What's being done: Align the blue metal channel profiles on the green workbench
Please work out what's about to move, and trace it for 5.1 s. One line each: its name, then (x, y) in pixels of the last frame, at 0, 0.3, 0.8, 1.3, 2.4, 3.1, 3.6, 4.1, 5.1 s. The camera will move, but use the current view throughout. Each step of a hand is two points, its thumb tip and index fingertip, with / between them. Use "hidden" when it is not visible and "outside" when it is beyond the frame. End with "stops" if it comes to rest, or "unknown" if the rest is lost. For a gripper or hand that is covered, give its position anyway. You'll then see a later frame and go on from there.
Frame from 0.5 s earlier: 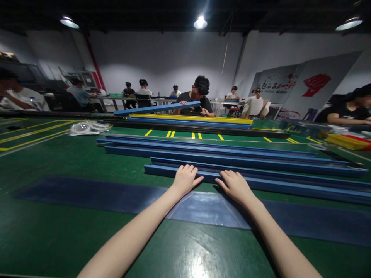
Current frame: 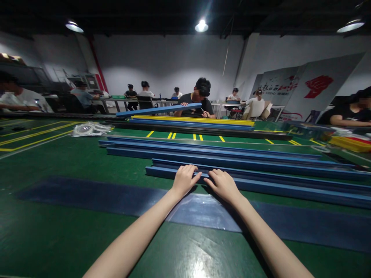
blue metal channel profile: (258, 182) (259, 181) (258, 182) (255, 182) (254, 184) (250, 184) (249, 186) (251, 186) (252, 186)
left hand: (201, 173)/(197, 173) (178, 159)/(183, 165) (183, 174)/(178, 174) (177, 176)/(173, 173) (178, 179)/(174, 175) (174, 180)/(171, 175) (173, 182)/(169, 179) (173, 181)/(170, 179) (169, 180)/(165, 175)
right hand: (205, 179)/(209, 179) (200, 176)/(205, 179) (196, 179)/(198, 177) (196, 178)/(199, 179) (200, 181)/(204, 183) stops

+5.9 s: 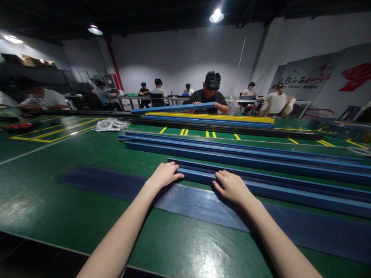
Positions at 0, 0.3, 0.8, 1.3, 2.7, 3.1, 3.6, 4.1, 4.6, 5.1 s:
blue metal channel profile: (274, 188) (274, 188) (271, 187) (269, 188) (264, 187) (264, 185) (262, 186) (260, 185) (267, 189) (283, 190)
left hand: (183, 175)/(179, 171) (183, 175)/(179, 171) (184, 175)/(177, 174) (182, 175)/(177, 174) (174, 174)/(171, 174) (172, 175)/(169, 175) (169, 176)/(167, 175) (169, 176)/(167, 174) (185, 176)/(180, 170) (215, 183)/(208, 178)
right hand: (215, 181)/(217, 182) (214, 181)/(217, 183) (214, 181)/(217, 183) (213, 180)/(217, 184) (195, 176)/(198, 179) (189, 174)/(193, 177) (185, 174)/(189, 176) (179, 174)/(182, 175) (197, 175)/(202, 178) (230, 174)/(233, 182)

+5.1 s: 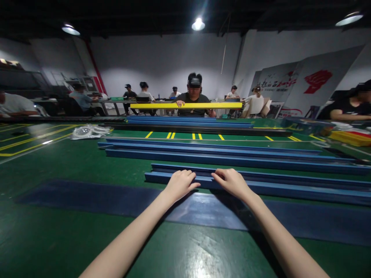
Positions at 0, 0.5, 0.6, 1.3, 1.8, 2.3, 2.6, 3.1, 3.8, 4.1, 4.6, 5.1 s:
blue metal channel profile: (258, 185) (258, 184) (259, 184) (251, 181) (238, 181) (228, 181) (226, 180) (224, 175) (219, 169) (218, 167) (216, 166) (216, 163)
left hand: (199, 185)/(193, 180) (212, 171)/(206, 171) (211, 170)/(205, 171) (192, 162)/(189, 168) (173, 163)/(172, 168) (210, 171)/(206, 172) (208, 169)/(204, 172) (194, 163)/(192, 168) (187, 159)/(187, 159) (188, 158)/(188, 156) stops
right hand: (213, 174)/(216, 182) (230, 170)/(231, 175) (230, 170)/(230, 174) (237, 169)/(234, 171) (248, 167)/(246, 174) (234, 169)/(233, 176) (228, 171)/(227, 174) (231, 172)/(229, 166) (221, 172)/(223, 159) (220, 171)/(222, 159) (220, 164)/(221, 157) (217, 155)/(221, 158)

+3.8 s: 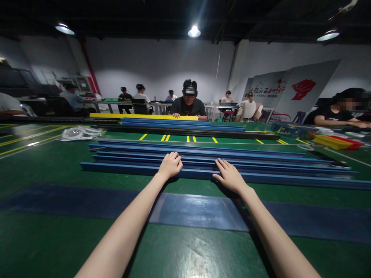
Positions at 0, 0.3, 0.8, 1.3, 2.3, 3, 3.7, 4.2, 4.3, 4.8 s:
blue metal channel profile: (201, 150) (201, 150) (201, 150) (201, 150) (201, 150) (199, 148) (198, 138) (200, 151) (200, 155) (192, 172)
left hand: (181, 161)/(181, 162) (181, 160)/(181, 158) (180, 159)/(179, 159) (179, 158)/(179, 158) (182, 145)/(181, 148) (185, 144)/(181, 150) (182, 127)/(179, 134) (179, 136)/(175, 147) (178, 142)/(174, 153) (172, 160)/(168, 171)
right hand: (214, 174)/(216, 162) (212, 172)/(215, 161) (212, 166)/(214, 159) (209, 157)/(214, 161) (212, 148)/(213, 151) (206, 144)/(212, 150) (215, 131)/(215, 138) (223, 139)/(226, 147) (224, 145)/(227, 154) (218, 165)/(221, 174)

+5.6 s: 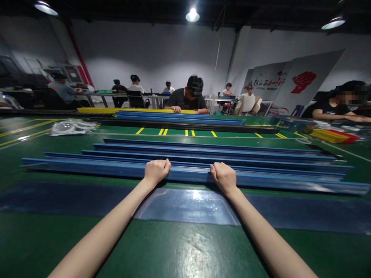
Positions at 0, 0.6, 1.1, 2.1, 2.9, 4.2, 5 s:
blue metal channel profile: (189, 172) (186, 173) (179, 169) (167, 170) (154, 167) (141, 167) (136, 166)
left hand: (167, 160)/(164, 169) (166, 160)/(162, 168) (156, 158)/(154, 166) (188, 174)/(185, 171) (172, 169)/(170, 169) (194, 173)/(194, 173) (183, 171)/(183, 172)
right hand: (211, 165)/(214, 172) (210, 169)/(213, 175) (215, 170)/(218, 172) (208, 172)/(215, 173) (226, 172)/(234, 175) (210, 175)/(216, 175) (227, 174)/(236, 177)

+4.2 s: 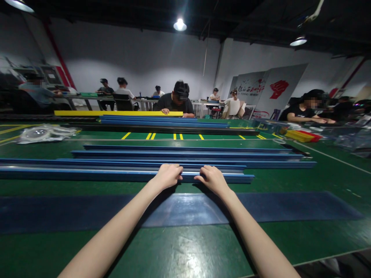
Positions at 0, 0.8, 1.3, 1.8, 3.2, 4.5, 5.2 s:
blue metal channel profile: (125, 173) (119, 173) (118, 173) (114, 173) (115, 174) (112, 174) (112, 173)
left hand: (180, 175)/(180, 176) (169, 175)/(169, 175) (187, 178)/(184, 176) stops
right hand: (195, 177)/(201, 177) (212, 174)/(220, 177) (204, 175)/(212, 177) (202, 175)/(209, 177) (210, 175)/(211, 177) (202, 199)/(210, 193) (202, 196)/(210, 194)

